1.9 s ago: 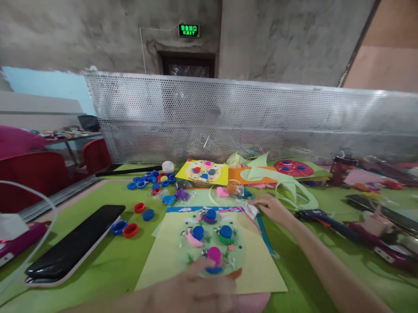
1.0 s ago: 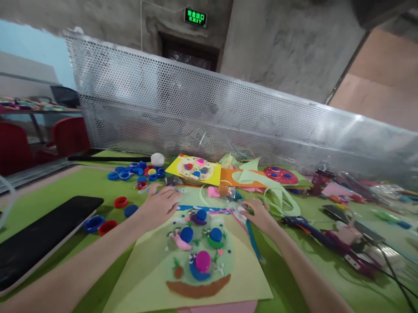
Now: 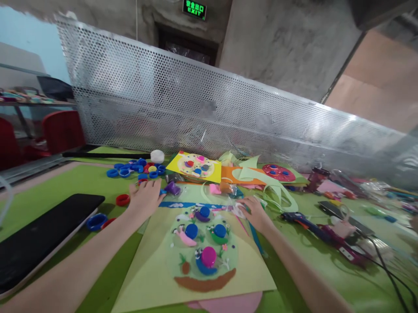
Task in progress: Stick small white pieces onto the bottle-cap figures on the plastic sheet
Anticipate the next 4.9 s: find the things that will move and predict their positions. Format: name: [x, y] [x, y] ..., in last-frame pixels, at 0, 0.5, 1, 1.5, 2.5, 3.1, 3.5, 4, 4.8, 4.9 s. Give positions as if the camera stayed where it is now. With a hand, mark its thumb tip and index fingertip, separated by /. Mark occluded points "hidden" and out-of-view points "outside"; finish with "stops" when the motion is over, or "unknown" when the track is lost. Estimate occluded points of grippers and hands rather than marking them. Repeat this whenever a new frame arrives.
white clay in clear plastic bag: [238, 210] [237, 209] [237, 205] [198, 196] [212, 210] [205, 210] stops
left hand: [161, 192]/[159, 182] [171, 194]/[170, 179] [169, 189]/[175, 187] [193, 201]/[189, 209] [202, 213]/[190, 223] [190, 204]/[184, 200] [196, 205]/[188, 175] [199, 212]/[182, 174] [201, 216]/[183, 181] [203, 219]/[183, 184]
right hand: [239, 205]/[235, 204] [239, 206]/[235, 203] [241, 204]/[237, 198] [205, 197]/[200, 189] [212, 214]/[216, 220] [210, 210]/[209, 209] [210, 215]/[214, 212] [209, 210]/[215, 219] [210, 209]/[209, 209] [211, 209]/[210, 210]

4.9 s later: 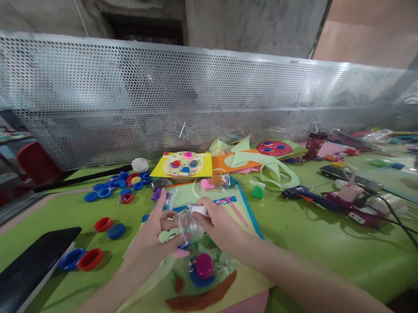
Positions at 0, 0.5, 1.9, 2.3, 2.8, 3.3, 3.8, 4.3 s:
small white clay piece: hidden hidden hidden hidden hidden hidden [183, 227] [187, 238]
left hand: [187, 229]/[161, 193] [193, 237]/[182, 199] [191, 244]/[197, 214] [184, 228]/[168, 189] [186, 234]/[172, 194] [180, 221]/[178, 195] [183, 225]/[184, 214] [187, 239]/[184, 202]
right hand: [195, 215]/[196, 215] [193, 222]/[194, 222] [193, 222]/[193, 221] [196, 213]/[195, 213] [194, 217]/[195, 209] [194, 216]/[196, 208] [197, 209]/[200, 200] [196, 212]/[199, 203]

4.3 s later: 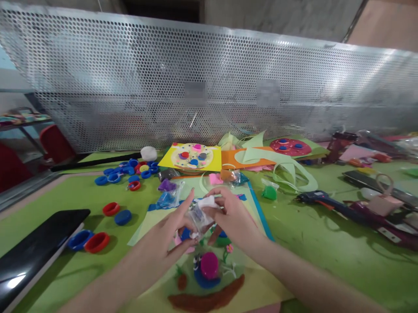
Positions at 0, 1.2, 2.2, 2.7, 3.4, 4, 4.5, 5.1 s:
white clay in clear plastic bag: [204, 209] [204, 206] [211, 204] [210, 207] [210, 204] [204, 208] [200, 212] [216, 192]
small white clay piece: [193, 235] [185, 220] [173, 204] [187, 222] [171, 203] [190, 220] [184, 208] [177, 194]
left hand: [193, 235]/[191, 196] [192, 220]/[180, 186] [182, 204]/[166, 175] [191, 220]/[179, 184] [179, 201]/[157, 170] [188, 220]/[169, 179] [196, 228]/[175, 187] [176, 201]/[159, 167]
right hand: [204, 208]/[208, 199] [196, 228]/[204, 199] [201, 222]/[206, 202] [198, 225]/[205, 203] [200, 218]/[208, 202] [202, 206]/[204, 208] [206, 212]/[200, 210] [220, 189]/[222, 195]

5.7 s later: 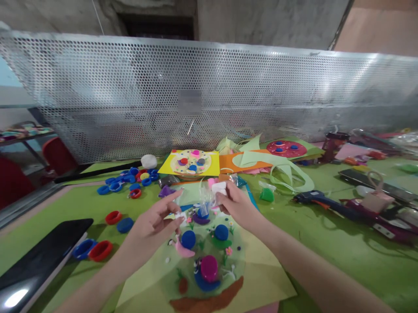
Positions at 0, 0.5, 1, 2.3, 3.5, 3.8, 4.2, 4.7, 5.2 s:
small white clay piece: [180, 215] [179, 209] [177, 207] [179, 220] [179, 216] [176, 215] [182, 218] [194, 230] [184, 215]
left hand: [181, 214]/[180, 192] [180, 212]/[181, 199] [167, 200]/[180, 196] [184, 212]/[184, 196] [184, 210]/[187, 199] [180, 206]/[188, 197] [189, 214]/[197, 218] [198, 224]/[209, 226] [184, 214]/[190, 220]
right hand: [218, 194]/[221, 195] [216, 197]/[219, 197] [222, 191]/[223, 187] [217, 200]/[212, 184] [210, 209]/[204, 195] [208, 211]/[201, 197] [193, 235]/[195, 221] [191, 237]/[194, 228] [217, 199]/[214, 202]

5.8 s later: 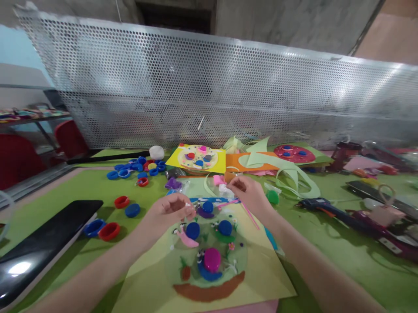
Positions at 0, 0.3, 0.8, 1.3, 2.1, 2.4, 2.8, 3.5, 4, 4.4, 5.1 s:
white clay in clear plastic bag: [225, 192] [224, 188] [223, 190] [196, 226] [193, 226] [188, 233] [193, 231] [196, 234] [200, 231] [206, 228] [207, 246]
left hand: [196, 206]/[191, 209] [195, 203]/[194, 206] [190, 201]/[193, 201] [200, 225]/[197, 233] [197, 206]/[194, 224] [198, 212]/[194, 231] [195, 207]/[194, 224] [193, 206]/[189, 219] [194, 209]/[187, 221] [194, 212]/[195, 214] [198, 217]/[195, 227]
right hand: [228, 185]/[232, 189] [229, 192]/[229, 193] [226, 193]/[226, 193] [208, 220]/[208, 223] [203, 226]/[199, 218] [198, 240]/[194, 241] [204, 232]/[199, 227] [207, 218]/[215, 230] [206, 223]/[219, 233] [210, 221]/[225, 230] [205, 230]/[222, 234]

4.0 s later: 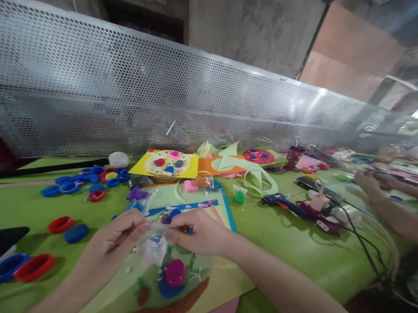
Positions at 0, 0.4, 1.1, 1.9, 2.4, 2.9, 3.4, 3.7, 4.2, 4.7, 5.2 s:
white clay in clear plastic bag: [154, 246] [162, 242] [162, 262] [200, 187] stops
small white clay piece: hidden hidden hidden hidden [155, 226] [156, 226] [155, 231] [169, 228] [171, 231] [173, 234] [173, 234]
left hand: [153, 222]/[145, 237] [153, 225]/[156, 227] [158, 231]/[156, 242] [161, 226]/[163, 226] [162, 228]/[163, 227] [163, 225]/[163, 231] [166, 232]/[162, 235] [151, 219]/[169, 226] [147, 230]/[170, 229] [147, 235]/[168, 231] [141, 221]/[175, 232]
right hand: [165, 236]/[180, 244] [170, 233]/[186, 240] [165, 244]/[182, 245] [193, 193]/[196, 179] [160, 245]/[158, 217] [159, 244]/[157, 223] [159, 246]/[157, 222] [164, 235]/[163, 220] [163, 244]/[166, 232] [164, 246]/[170, 236] [165, 250]/[173, 237]

